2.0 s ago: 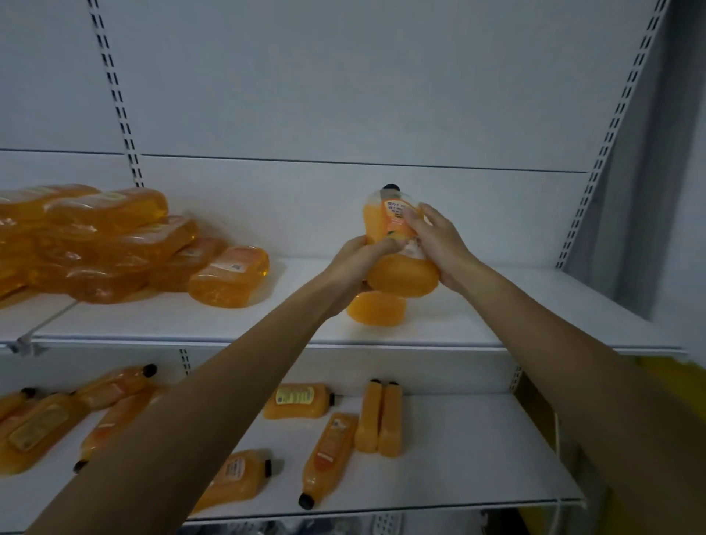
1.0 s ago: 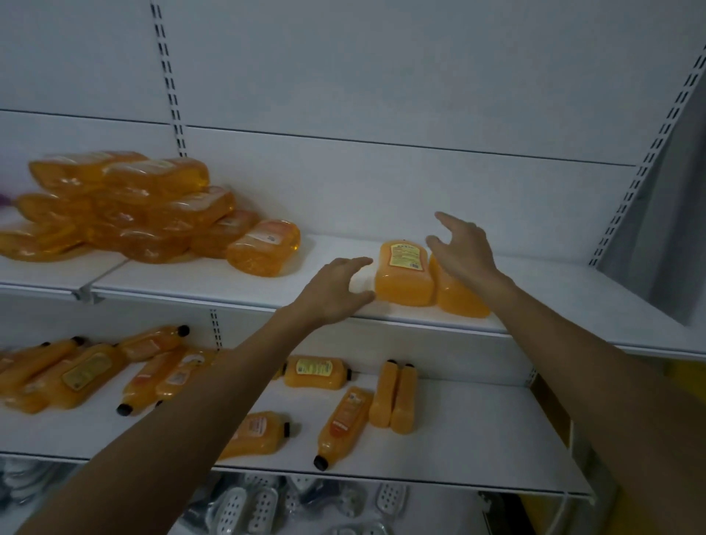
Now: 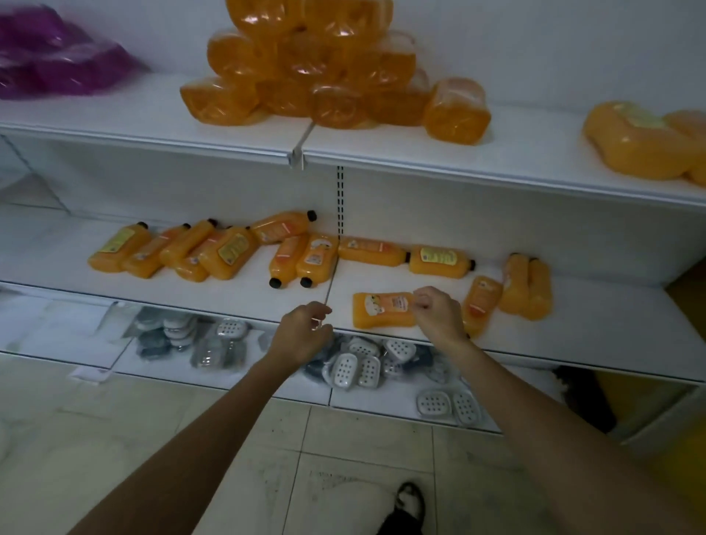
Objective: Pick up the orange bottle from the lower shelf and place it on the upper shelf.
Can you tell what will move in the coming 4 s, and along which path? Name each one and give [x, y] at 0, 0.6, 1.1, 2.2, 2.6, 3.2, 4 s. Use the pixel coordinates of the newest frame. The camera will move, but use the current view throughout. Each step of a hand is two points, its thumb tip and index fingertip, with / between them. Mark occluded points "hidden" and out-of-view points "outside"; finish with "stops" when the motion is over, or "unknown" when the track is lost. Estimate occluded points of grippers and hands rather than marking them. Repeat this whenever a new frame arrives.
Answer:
wide orange bottle with black cap: [386, 310] [393, 314] [378, 318] [323, 326] [311, 346] [320, 330] [538, 185]
wide orange bottle with black cap: [440, 260] [440, 260] [440, 260] [388, 287] [381, 291] [403, 282] [702, 214]
left hand: [328, 322]/[328, 305] [393, 305]/[381, 294] [395, 310]/[359, 305] [331, 301]/[329, 315] [315, 327]/[315, 333] [329, 314]/[319, 315] [577, 146]/[540, 151]
right hand: [409, 302]/[410, 294] [481, 303]/[480, 304] [455, 297]/[474, 285] [383, 317]/[399, 279] [391, 277]/[384, 293] [405, 271]/[415, 272] outside

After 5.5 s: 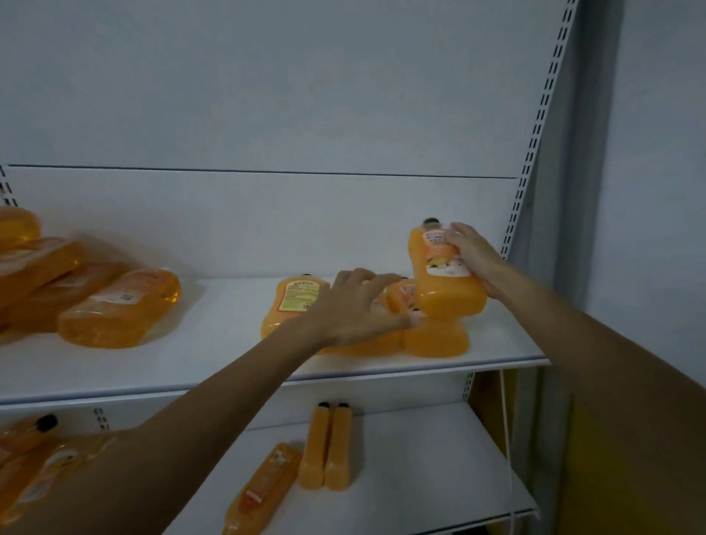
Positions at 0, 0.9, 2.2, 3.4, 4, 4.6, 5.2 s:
wide orange bottle with black cap: [426, 323] [412, 310] stops
wide orange bottle with black cap: [446, 270] [464, 308] hidden hidden hidden hidden [466, 309]
left hand: [419, 315]/[401, 273] [401, 317]/[390, 289] outside outside outside outside outside
right hand: [446, 231]/[444, 228] [436, 274]/[445, 266] outside outside outside outside outside

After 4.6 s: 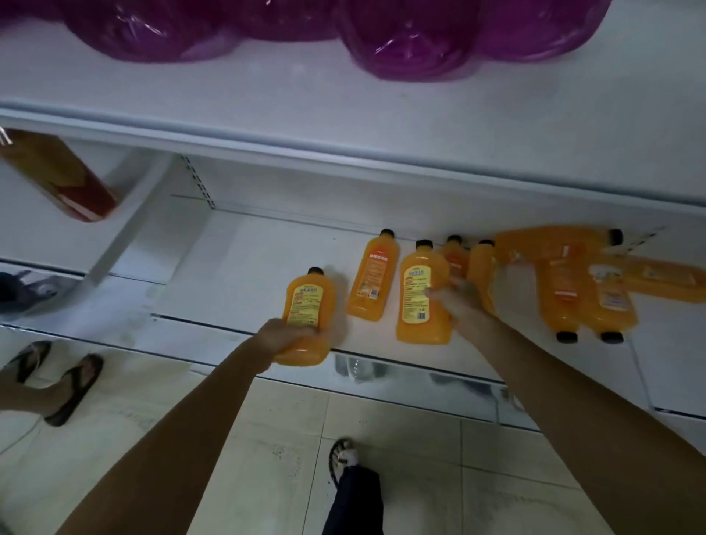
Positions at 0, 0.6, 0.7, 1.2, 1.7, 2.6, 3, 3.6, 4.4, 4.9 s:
wide orange bottle with black cap: [307, 317] outside outside hidden hidden outside outside stops
wide orange bottle with black cap: [424, 295] outside outside hidden hidden outside stops
left hand: [318, 334]/[308, 329] outside outside unknown
right hand: [421, 290]/[433, 278] outside unknown

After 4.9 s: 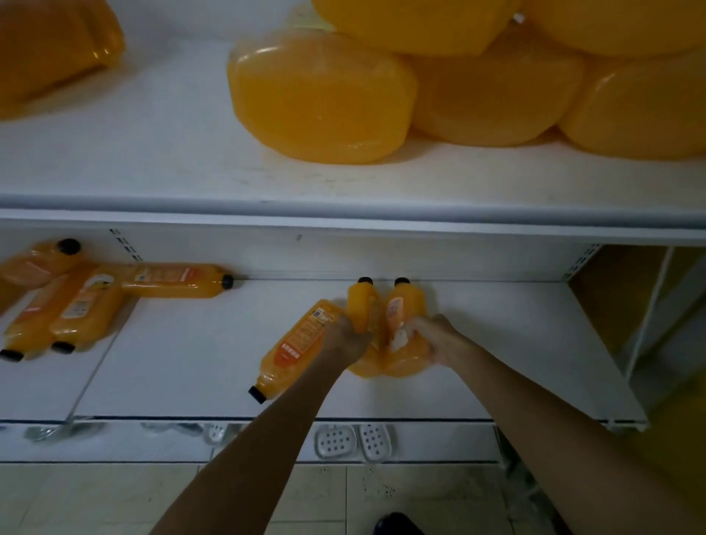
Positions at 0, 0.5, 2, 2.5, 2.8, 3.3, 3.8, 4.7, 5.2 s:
wide orange bottle with black cap: [365, 328] [337, 394] hidden outside outside outside stops
wide orange bottle with black cap: [405, 328] [410, 407] outside outside outside outside stops
left hand: [368, 326]/[355, 318] [318, 403]/[329, 388] unknown
right hand: [403, 339]/[407, 331] [424, 446]/[396, 409] outside outside outside unknown

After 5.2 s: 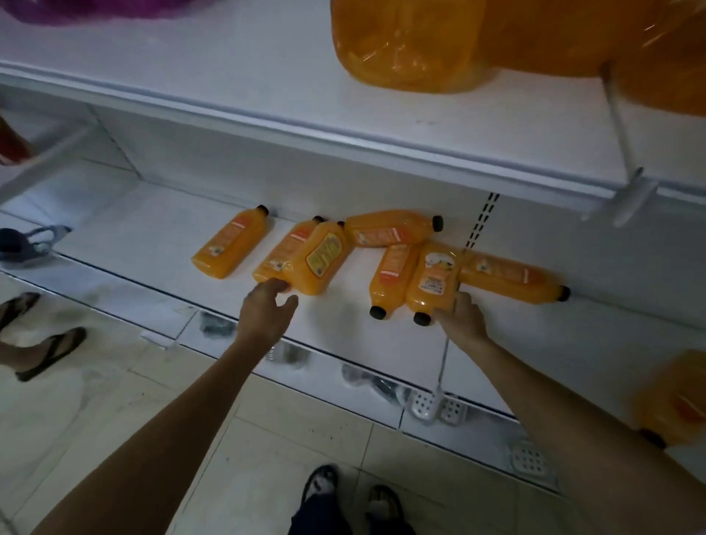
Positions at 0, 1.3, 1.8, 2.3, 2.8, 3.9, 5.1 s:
wide orange bottle with black cap: [317, 257] [325, 312] [357, 353] outside hidden hidden hidden
wide orange bottle with black cap: [435, 282] [399, 339] [447, 406] outside hidden hidden hidden
left hand: [295, 292]/[286, 282] [328, 319]/[314, 311] [367, 363]/[351, 342] outside unknown
right hand: [431, 307]/[448, 297] [365, 350]/[383, 310] [439, 377]/[435, 385] outside unknown

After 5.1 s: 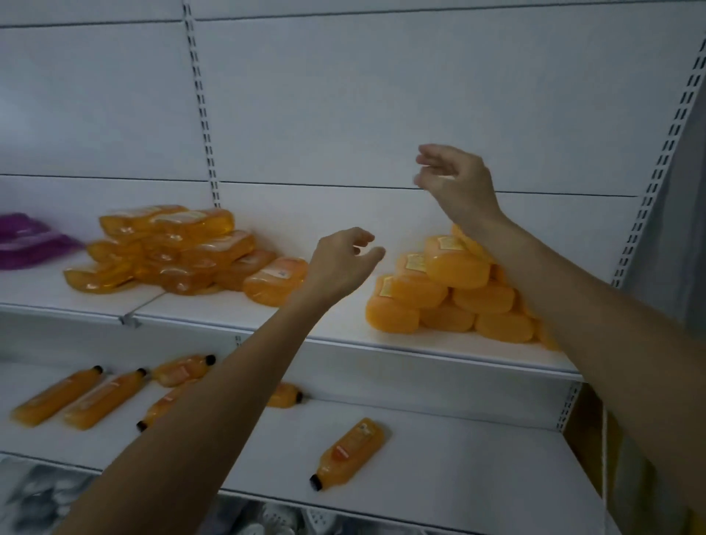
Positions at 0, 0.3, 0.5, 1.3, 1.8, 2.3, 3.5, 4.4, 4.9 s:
slim orange bottle with red label: [349, 453] [349, 453] [349, 453] [348, 452] [274, 457] [40, 477] outside outside outside
slim orange bottle with red label: [57, 396] [57, 396] [57, 396] [57, 396] [57, 396] [57, 396] [54, 397] outside outside
left hand: [382, 242]/[372, 232] [208, 322]/[211, 311] [128, 431]/[134, 416] [258, 462]/[262, 457] [224, 464]/[223, 460] [27, 457]/[36, 467] outside outside outside
right hand: [416, 174]/[419, 146] [244, 279]/[243, 258] [198, 377]/[195, 364] [336, 464]/[325, 434] [245, 458]/[255, 436] [35, 436]/[29, 449] [29, 393]/[78, 378] outside outside/[9, 384]

